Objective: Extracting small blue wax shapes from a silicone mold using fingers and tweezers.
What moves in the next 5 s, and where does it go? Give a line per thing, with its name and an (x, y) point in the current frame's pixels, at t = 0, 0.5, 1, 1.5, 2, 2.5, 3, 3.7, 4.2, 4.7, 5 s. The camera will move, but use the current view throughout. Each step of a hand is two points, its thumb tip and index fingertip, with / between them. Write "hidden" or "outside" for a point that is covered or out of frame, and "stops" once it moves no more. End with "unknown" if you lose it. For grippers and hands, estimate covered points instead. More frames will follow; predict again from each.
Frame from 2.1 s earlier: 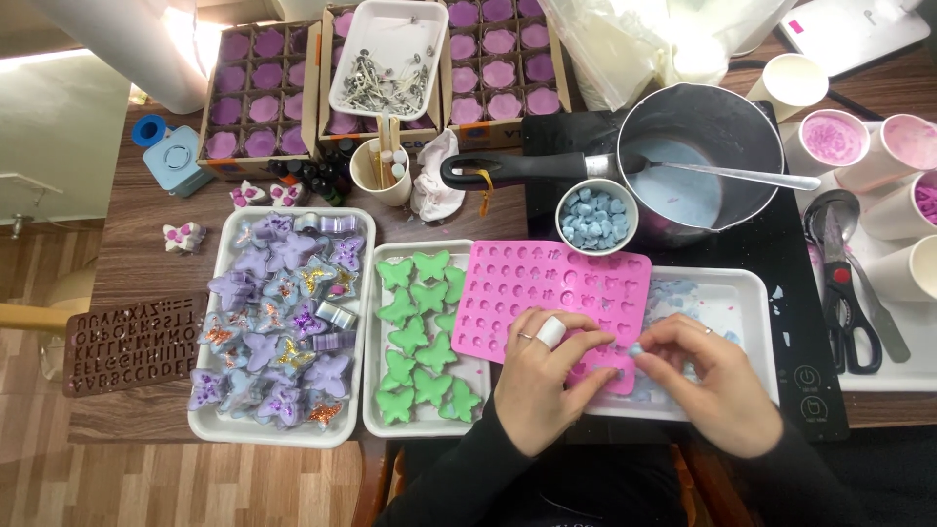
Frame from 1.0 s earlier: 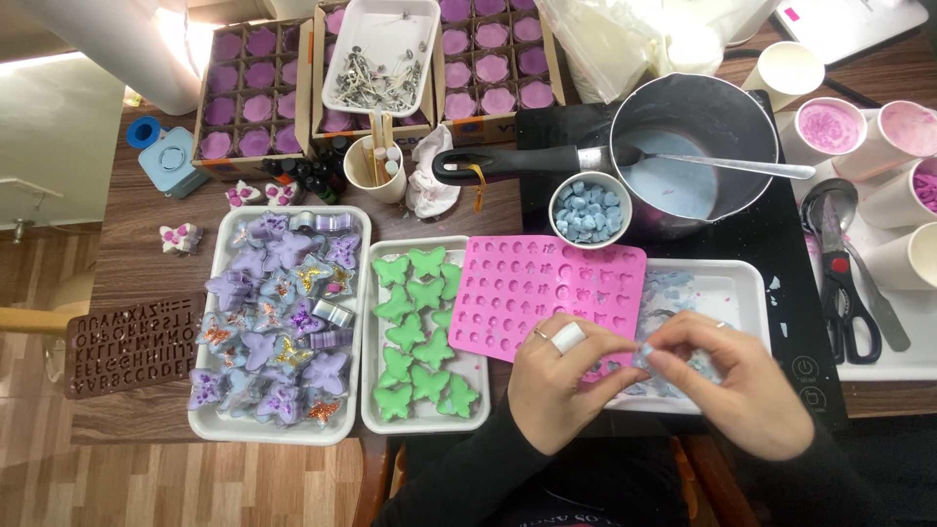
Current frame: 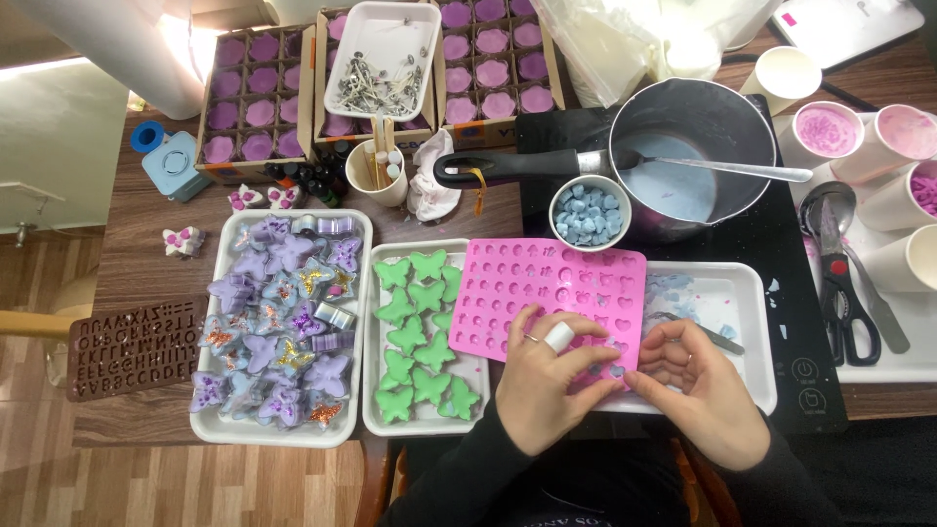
small blue wax shape: (616, 372) (620, 373) (622, 375) (628, 367) (644, 363) (645, 358) hidden hidden hidden hidden hidden
small blue wax shape: (593, 367) (593, 367) (593, 367) (593, 367) (593, 367) (593, 367) (593, 367) (595, 370) (599, 374) (606, 376) (611, 378)
left hand: (615, 387)/(612, 360) (621, 388)/(616, 363) (622, 390)/(617, 367) (625, 376)/(615, 360) (633, 368)/(635, 355) (633, 376)/(644, 345) (575, 358)/(572, 331) (595, 380)/(594, 356) (599, 384)/(597, 362) (586, 391)/(601, 366) (614, 392)/(601, 371)
right hand: (633, 381)/(643, 347) (643, 372)/(655, 358) (640, 368)/(662, 357) (658, 358)/(663, 347) (645, 383)/(639, 354) (651, 375)/(647, 348) (640, 375)/(645, 340) (622, 373)/(636, 314) (623, 367)/(626, 321) (624, 361)/(623, 319) (634, 367)/(645, 314)

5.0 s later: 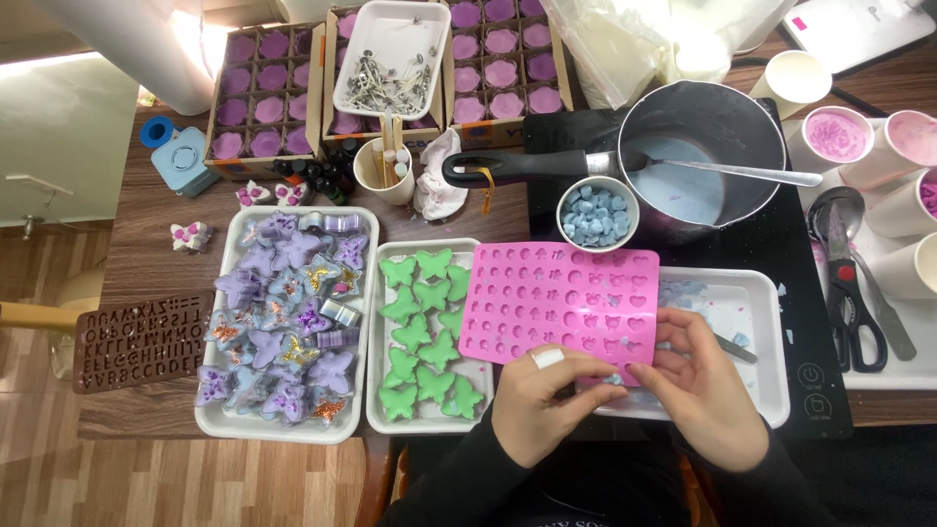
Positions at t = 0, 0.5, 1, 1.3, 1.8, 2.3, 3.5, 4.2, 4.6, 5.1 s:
small blue wax shape: (616, 379) (661, 362) (658, 360) (654, 357) (648, 356) (642, 350) (651, 373) (632, 247) hidden hidden
left hand: (618, 394)/(606, 373) (661, 372)/(657, 352) (655, 370)/(651, 351) (646, 368)/(646, 350) (642, 369)/(639, 355) (632, 361)/(634, 342) (653, 397)/(663, 355) (621, 374)/(619, 318) (604, 360)/(612, 332) (580, 371)/(614, 343)
right hand: (638, 369)/(649, 316) (670, 385)/(668, 341) (662, 380)/(662, 349) (661, 373)/(656, 348) (661, 373)/(654, 350) (683, 370)/(679, 347) (673, 377)/(649, 369) (637, 256)/(647, 248) (627, 236)/(646, 241) (658, 338)/(650, 314)

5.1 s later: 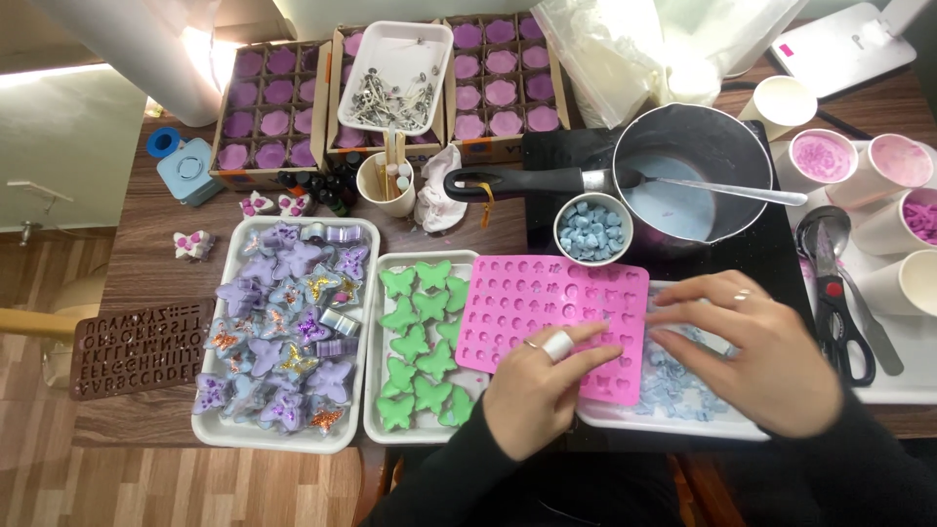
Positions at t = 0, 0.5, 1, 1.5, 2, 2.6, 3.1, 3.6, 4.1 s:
pink silicone mold: (553, 325) (553, 323) (565, 334) (571, 350) (587, 312) (590, 308) (593, 306) (585, 325) (588, 323)
left hand: (582, 376)/(616, 348) (585, 373)/(584, 338) (603, 473)/(619, 447) (554, 382)/(545, 342) (608, 360)/(610, 336) (628, 360)/(633, 335) (622, 372)/(633, 348) (612, 376)/(616, 354) (623, 394)/(619, 345)
right hand: (658, 345)/(651, 321) (635, 363)/(650, 311) (641, 351)/(609, 322) (640, 401)/(615, 347) (676, 358)/(684, 323) (654, 356)/(662, 319) (648, 377)/(652, 336) (669, 361)/(662, 339) (665, 374)/(698, 276)

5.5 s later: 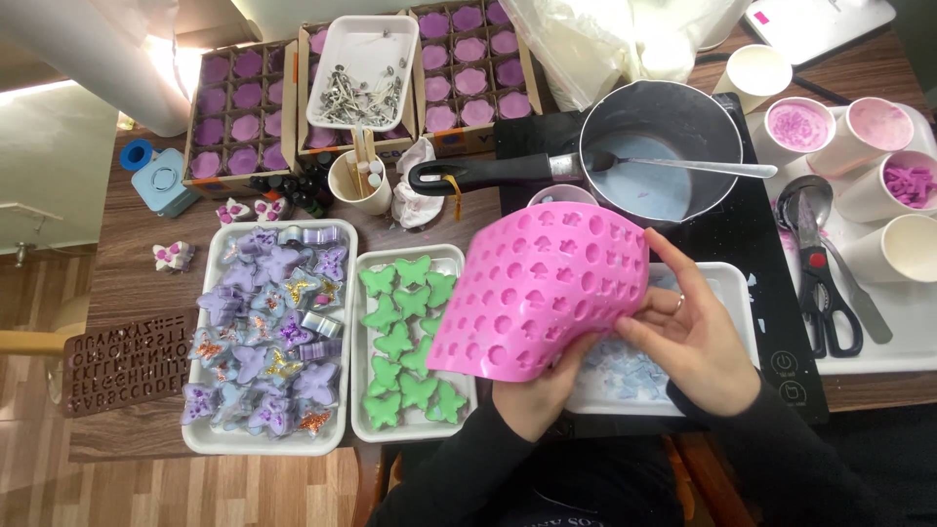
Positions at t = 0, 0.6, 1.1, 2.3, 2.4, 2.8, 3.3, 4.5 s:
pink silicone mold: (553, 284) (560, 280) (562, 279) (570, 279) (582, 288) (584, 294) (568, 284) (625, 262)
left hand: (597, 340)/(589, 310) (593, 341)/(598, 314) (596, 339)/(593, 310) (611, 366)/(617, 325) (618, 380)/(623, 331) (552, 346)/(550, 310) (563, 347)/(552, 302) (607, 318)/(613, 293)
right hand: (627, 327)/(648, 233) (621, 326)/(645, 226) (632, 340)/(646, 226) (624, 347)/(668, 219) (638, 325)/(694, 211) (666, 330)/(670, 250) (664, 323)/(659, 282) (702, 350)/(681, 311)

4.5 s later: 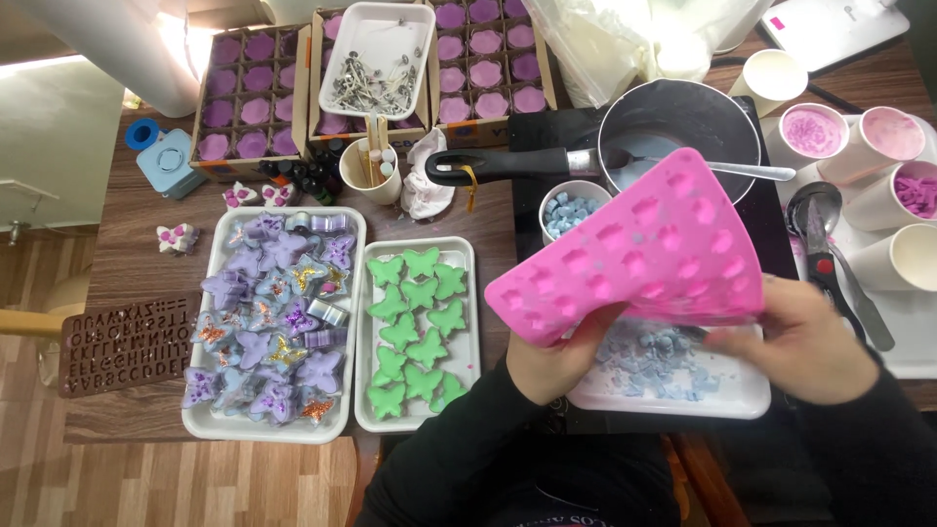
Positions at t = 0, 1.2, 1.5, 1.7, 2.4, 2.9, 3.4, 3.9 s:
pink silicone mold: (637, 256) (552, 290) (648, 279) (666, 285) (648, 284) (639, 285) stops
left hand: (617, 311)/(624, 286) (511, 319)/(515, 279) (552, 326)/(544, 273) (578, 325)/(568, 270) (555, 304)/(549, 271) (549, 298)/(542, 275) (539, 299)/(534, 280) (537, 290)/(530, 270)
right hand: (708, 346)/(688, 307) (667, 337)/(644, 298) (752, 305)/(750, 267) (766, 300)/(774, 266) (713, 312)/(725, 272) (708, 310)/(718, 280) (712, 298)/(711, 283) (704, 321)/(714, 302)

